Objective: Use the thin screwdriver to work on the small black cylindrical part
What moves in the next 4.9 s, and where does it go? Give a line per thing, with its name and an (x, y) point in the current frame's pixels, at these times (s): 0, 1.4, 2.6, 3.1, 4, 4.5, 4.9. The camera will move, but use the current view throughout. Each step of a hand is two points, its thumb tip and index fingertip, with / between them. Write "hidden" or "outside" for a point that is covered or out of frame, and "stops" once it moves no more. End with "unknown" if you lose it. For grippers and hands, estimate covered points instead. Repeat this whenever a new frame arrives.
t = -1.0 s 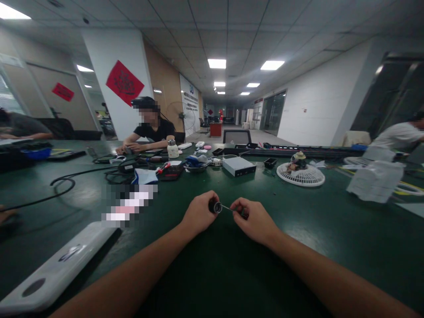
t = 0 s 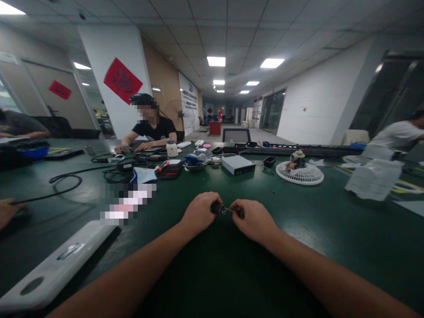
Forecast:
small black cylindrical part: (219, 209) (221, 210) (217, 207) (204, 192) (208, 195) (209, 206) (211, 208)
thin screwdriver with dark handle: (236, 211) (239, 203) (236, 201) (235, 199) (234, 197) (236, 207) (233, 208)
left hand: (214, 210)/(220, 206) (223, 215)/(228, 209) (221, 206)/(219, 205) (208, 191)/(207, 189) (212, 194)/(212, 193) (217, 206)/(213, 205) (218, 210)/(214, 209)

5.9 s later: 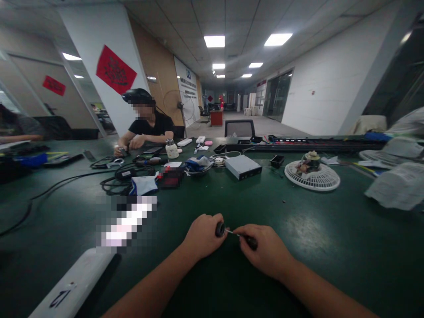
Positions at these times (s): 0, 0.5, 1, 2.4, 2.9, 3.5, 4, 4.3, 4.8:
small black cylindrical part: (220, 229) (221, 226) (227, 232) (215, 220) (219, 225) stops
thin screwdriver with dark handle: (243, 238) (244, 226) (256, 218) (244, 226) (244, 232) stops
left hand: (226, 231)/(221, 229) (225, 227)/(222, 224) (233, 239)/(231, 230) (218, 222)/(217, 216) (220, 225)/(220, 222) stops
right hand: (241, 240)/(232, 236) (244, 238)/(248, 239) (243, 236)/(251, 233) (244, 230)/(238, 225) (244, 233)/(235, 228) stops

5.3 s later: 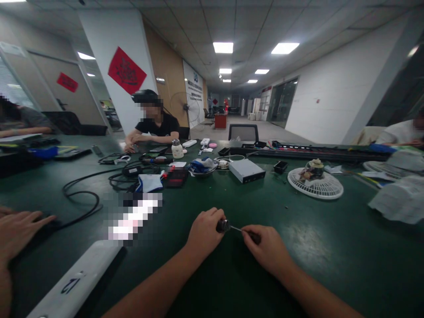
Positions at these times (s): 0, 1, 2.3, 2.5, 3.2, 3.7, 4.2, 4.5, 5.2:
small black cylindrical part: (223, 226) (228, 229) (225, 225) (216, 219) (219, 222) (217, 218) (216, 217) (223, 224) (228, 232)
thin screwdriver with dark handle: (246, 232) (251, 215) (244, 221) (241, 226) (241, 233) (240, 231) (240, 220) (247, 220) (253, 221)
left hand: (222, 225)/(224, 224) (230, 233)/(232, 226) (226, 227)/(229, 222) (219, 219)/(218, 217) (218, 222)/(221, 220) (219, 220)/(220, 217) (220, 219)/(221, 214) (227, 229)/(229, 221) (234, 238)/(235, 230)
right hand: (245, 234)/(239, 236) (242, 228)/(244, 230) (239, 227)/(244, 231) (242, 230)/(236, 226) (240, 234)/(234, 233) (235, 244)/(242, 239) (234, 231)/(241, 236) (238, 233)/(247, 237) (241, 232)/(256, 236)

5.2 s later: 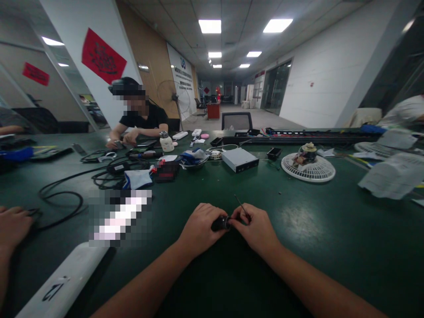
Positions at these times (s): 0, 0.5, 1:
small black cylindrical part: (220, 223) (217, 219) (209, 215)
thin screwdriver with dark handle: (244, 210) (235, 212) (233, 221)
left hand: (227, 228)/(226, 221) (218, 220)/(221, 214) (209, 212)/(210, 211)
right hand: (233, 222)/(247, 225) (231, 220)/(236, 222) (232, 222)/(227, 220)

